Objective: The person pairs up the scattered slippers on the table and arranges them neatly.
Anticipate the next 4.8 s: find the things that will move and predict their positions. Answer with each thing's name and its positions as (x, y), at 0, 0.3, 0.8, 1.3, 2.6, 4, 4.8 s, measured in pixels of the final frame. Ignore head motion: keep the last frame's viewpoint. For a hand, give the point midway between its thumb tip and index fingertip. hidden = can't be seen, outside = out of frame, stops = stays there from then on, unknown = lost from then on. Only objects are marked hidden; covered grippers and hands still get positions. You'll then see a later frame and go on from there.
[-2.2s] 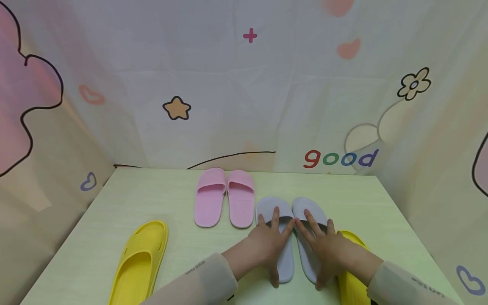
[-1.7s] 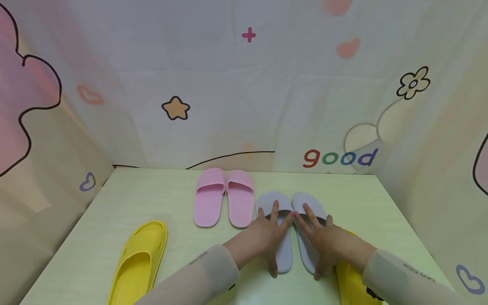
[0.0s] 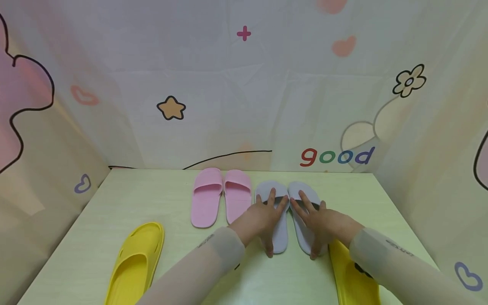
gray slipper: (271, 215) (271, 212) (270, 209) (270, 207) stops
gray slipper: (308, 217) (308, 213) (306, 210) (305, 208) (303, 203) stops
left hand: (281, 220) (281, 217) (280, 213) (279, 211) (277, 208) (267, 208) (235, 217)
right hand: (298, 223) (297, 219) (296, 216) (296, 214) (296, 209) (301, 210) (309, 222)

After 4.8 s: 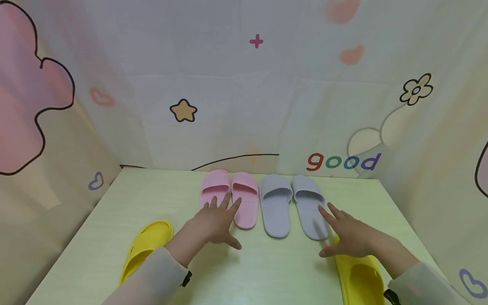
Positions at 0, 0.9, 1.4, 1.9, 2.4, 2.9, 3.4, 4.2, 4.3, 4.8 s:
yellow slipper: (143, 256) (143, 256) (143, 256) (146, 264) stops
yellow slipper: (361, 280) (361, 280) (361, 280) (360, 278) (360, 278) (359, 278) (354, 277) (332, 273) (328, 273) (308, 272)
left hand: (243, 217) (204, 226) (181, 236) (177, 238) stops
right hand: (316, 225) (333, 237) (337, 246) (338, 248) (339, 248) (340, 248) (336, 246) (315, 245) (311, 245) (292, 245)

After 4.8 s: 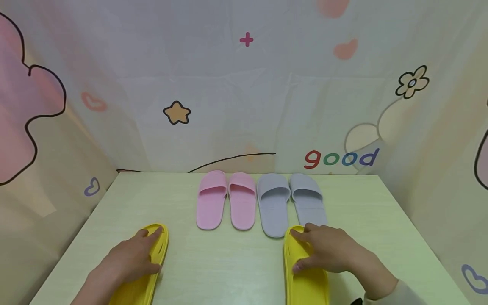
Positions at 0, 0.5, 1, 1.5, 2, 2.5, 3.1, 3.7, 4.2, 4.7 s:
yellow slipper: (307, 273) (289, 272) (269, 272) (248, 272) (228, 273) (215, 274) (199, 277) (190, 277) stops
right hand: (290, 245) (274, 245) (255, 245) (235, 244) (217, 246) (206, 247) (190, 249) (184, 247) (182, 247) (186, 248)

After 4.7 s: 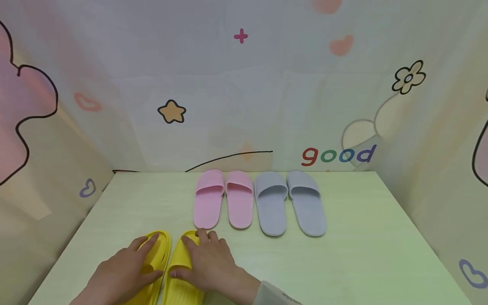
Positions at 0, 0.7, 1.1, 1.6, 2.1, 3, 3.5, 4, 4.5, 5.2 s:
yellow slipper: (143, 278) (144, 277) (143, 277) (142, 277) (139, 274) (136, 269) (132, 264) (132, 260) (131, 253) (131, 244)
yellow slipper: (185, 277) (187, 278) (187, 277) (183, 276) (179, 274) (172, 268) (169, 264) (166, 260) (166, 254) (165, 245)
left hand: (170, 247) (169, 271) (171, 271) (171, 272) (167, 270) (160, 264) (155, 263) (149, 258) (148, 249) (149, 240)
right hand: (183, 248) (176, 275) (174, 280) (172, 278) (168, 275) (161, 271) (159, 270) (158, 265) (158, 258) (157, 249)

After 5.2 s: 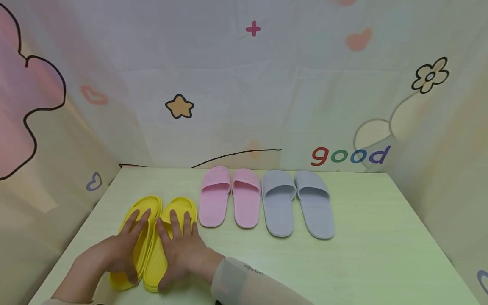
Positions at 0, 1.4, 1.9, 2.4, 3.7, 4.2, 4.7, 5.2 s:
yellow slipper: (137, 241) (138, 233) (139, 229) (139, 227) (142, 214) (143, 209) (145, 205) (147, 202)
yellow slipper: (171, 242) (171, 235) (171, 233) hidden (176, 217) (178, 210) (180, 206) (181, 203)
left hand: (155, 237) (157, 230) (158, 226) (157, 224) (159, 211) (161, 206) (163, 203) (163, 200)

